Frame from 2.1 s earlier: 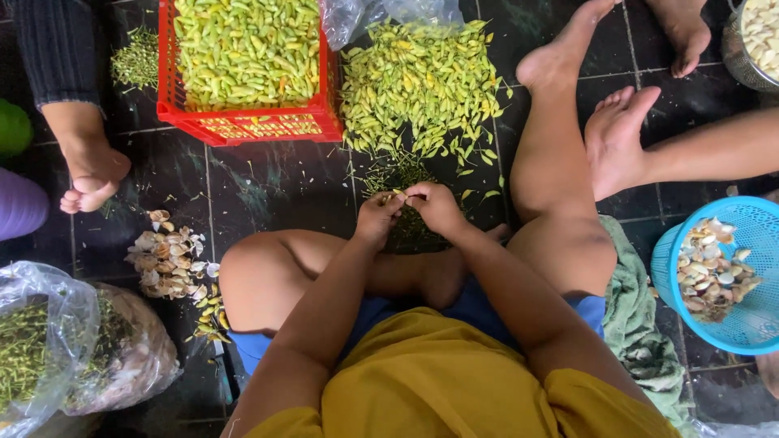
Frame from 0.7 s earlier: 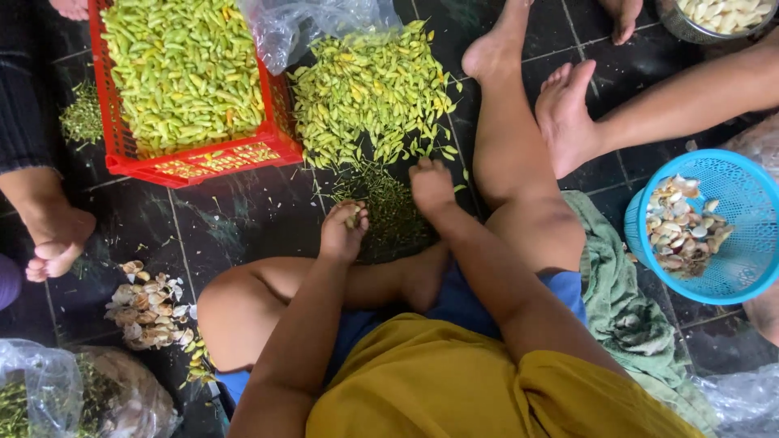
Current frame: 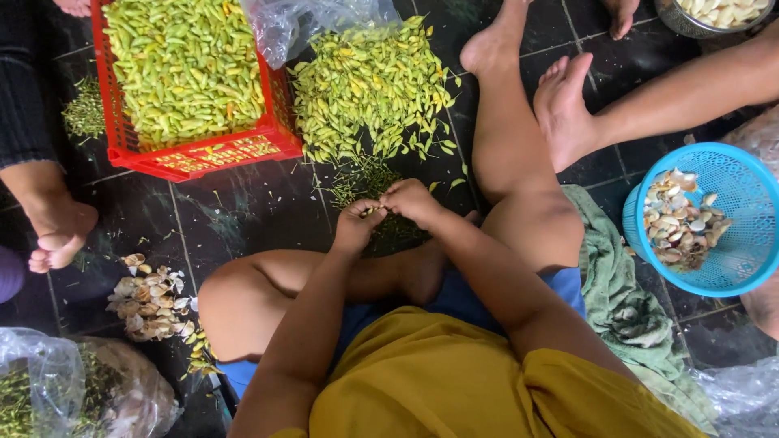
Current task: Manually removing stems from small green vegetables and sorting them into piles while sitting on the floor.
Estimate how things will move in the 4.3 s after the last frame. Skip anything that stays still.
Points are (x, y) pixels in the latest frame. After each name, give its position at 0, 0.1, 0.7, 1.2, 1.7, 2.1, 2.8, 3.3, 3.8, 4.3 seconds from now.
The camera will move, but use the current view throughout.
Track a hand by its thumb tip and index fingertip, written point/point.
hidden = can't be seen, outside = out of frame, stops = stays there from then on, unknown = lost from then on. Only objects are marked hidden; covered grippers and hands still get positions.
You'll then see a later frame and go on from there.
handful of green chilies: (366, 212) (368, 213) (231, 105) hidden hidden hidden hidden hidden hidden hidden
left hand: (385, 211)/(381, 206) (385, 211)/(381, 206) (261, 101)/(217, 85) (379, 203)/(376, 205) (378, 203)/(378, 208) (395, 203)/(387, 199) (381, 197)/(380, 193) (391, 191)/(385, 196) (384, 205)/(380, 203) (357, 207)/(363, 205)
right hand: (383, 199)/(385, 200) (383, 194)/(387, 198) (419, 185)/(423, 182) (388, 211)/(386, 213) (449, 185)/(446, 184) (397, 196)/(394, 199) (457, 164)/(465, 160) (386, 197)/(390, 197) (392, 205)/(392, 208) (438, 142)/(445, 129)

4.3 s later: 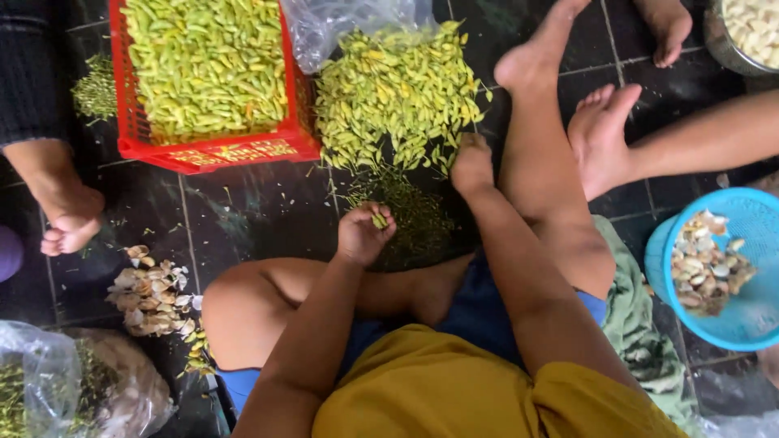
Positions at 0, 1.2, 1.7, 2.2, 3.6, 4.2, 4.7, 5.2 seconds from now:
handful of green chilies: (380, 220) (385, 216) (383, 214) (385, 213) (371, 206) (390, 198) (394, 203) (391, 206)
green chili pepper: hidden (431, 158) (415, 175) (391, 204) hidden hidden hidden hidden
left hand: (368, 210)/(374, 208) (390, 208)/(393, 208) (392, 203)/(391, 202) (388, 197)/(388, 198) (373, 187)/(376, 190) (399, 194)/(391, 191) (394, 204)/(394, 195) (403, 208)/(398, 204)
right hand: (455, 152)/(463, 140) (435, 174)/(429, 166) (422, 181)/(427, 179) (396, 209)/(395, 204) (444, 174)/(448, 168) (398, 181)/(398, 181) (395, 190)/(398, 197) (399, 193)/(399, 192)

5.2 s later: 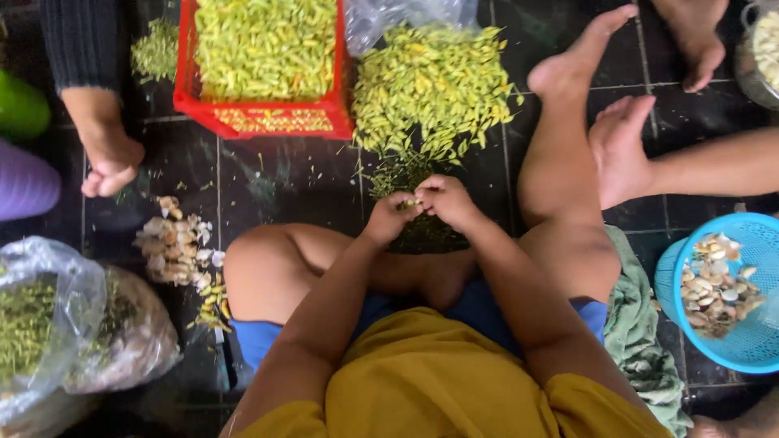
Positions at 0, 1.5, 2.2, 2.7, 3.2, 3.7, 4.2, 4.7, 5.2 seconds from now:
green chili pepper: hidden hidden hidden hidden hidden (462, 166) (445, 171) (415, 183) hidden
left hand: (421, 207)/(415, 203) (408, 198)/(406, 198) (407, 182)/(409, 185) (428, 196)/(425, 193) (413, 187)/(418, 183) (409, 178)/(413, 182) (415, 186)/(415, 185) (409, 174)/(413, 182) (420, 184)/(420, 188)
right hand: (418, 192)/(418, 191) (413, 198)/(424, 198) (451, 159)/(463, 159) (432, 183)/(430, 187) (462, 161)/(476, 166) (421, 189)/(420, 187) (450, 177)/(456, 177) (441, 173)/(441, 175) (477, 149)/(481, 156)

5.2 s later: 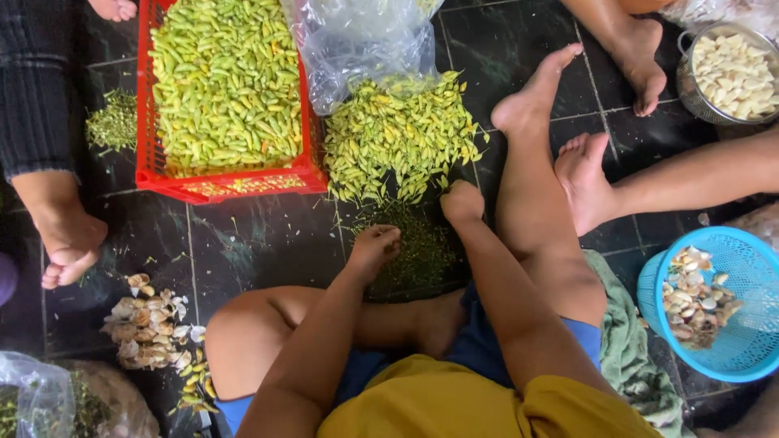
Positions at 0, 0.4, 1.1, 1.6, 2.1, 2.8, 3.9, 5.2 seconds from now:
left hand: (396, 230)/(396, 234) (410, 247)/(404, 242) (396, 231)/(396, 233) (388, 232)/(387, 229) (395, 233)/(394, 236) (387, 230)/(388, 232) (391, 230)/(397, 232) (405, 232)/(407, 236)
right hand: (446, 193)/(450, 199) (409, 241)/(411, 238) (406, 240)/(403, 241) (434, 223)/(433, 225) (423, 226)/(425, 222) (402, 239)/(398, 237) (413, 211)/(415, 203) (433, 205)/(428, 204)

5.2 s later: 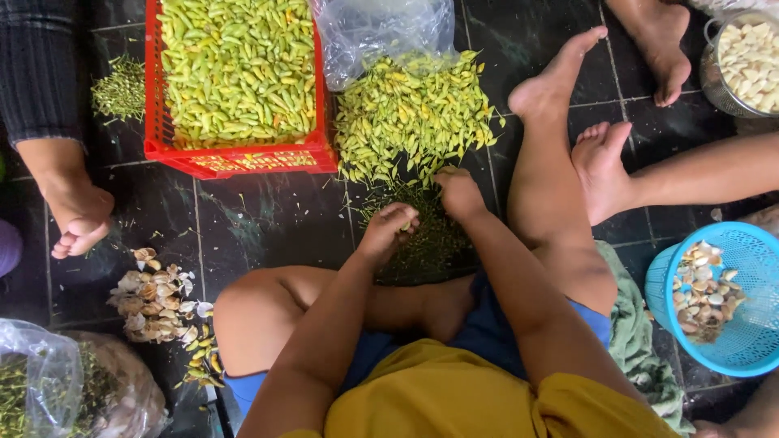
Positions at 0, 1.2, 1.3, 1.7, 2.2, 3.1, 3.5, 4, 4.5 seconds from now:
handful of green chilies: (407, 224) (407, 218) (405, 223) (401, 221) (399, 230) (341, 182) hidden hidden hidden
left hand: (412, 207)/(414, 211) (412, 222)/(413, 216) (408, 217)/(414, 212) (417, 221)/(409, 220) (403, 217)/(408, 216) (334, 157)/(330, 164) (358, 146)/(321, 141) (398, 208)/(394, 209) (404, 210)/(402, 209)
right hand: (441, 181)/(436, 180) (441, 199)/(445, 198) (446, 196)/(461, 196) (417, 215)/(420, 218) (446, 197)/(444, 188) (446, 181)/(451, 174) (426, 193)/(429, 188) (404, 223)/(411, 226) (455, 181)/(459, 186)

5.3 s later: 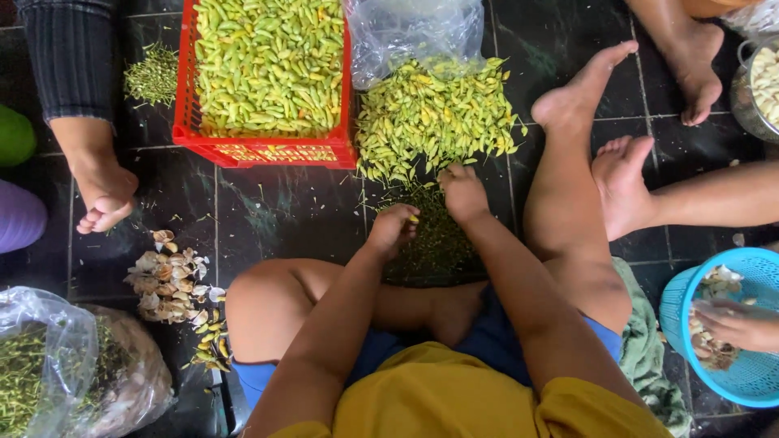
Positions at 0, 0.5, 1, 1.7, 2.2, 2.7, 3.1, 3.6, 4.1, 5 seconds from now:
handful of green chilies: (411, 219) (416, 217) (406, 215) (399, 214) (402, 210) (415, 222) (409, 221) (415, 218) (406, 210) (346, 134)
left hand: (408, 212)/(418, 213) (431, 221)/(424, 215) (412, 211)/(414, 207) (400, 196)/(404, 202) (415, 206)/(410, 203) (427, 225)/(430, 220) (416, 205)/(418, 207) (423, 220)/(420, 221) (421, 213)/(415, 210) (342, 120)/(351, 124)
right hand: (445, 183)/(442, 179) (426, 210)/(428, 208) (437, 184)/(440, 178) (430, 203)/(429, 201) (438, 188)/(442, 188) (441, 208)/(438, 209) (449, 193)/(453, 193) (431, 199)/(439, 207) (434, 194)/(438, 194) (452, 186)/(463, 189)

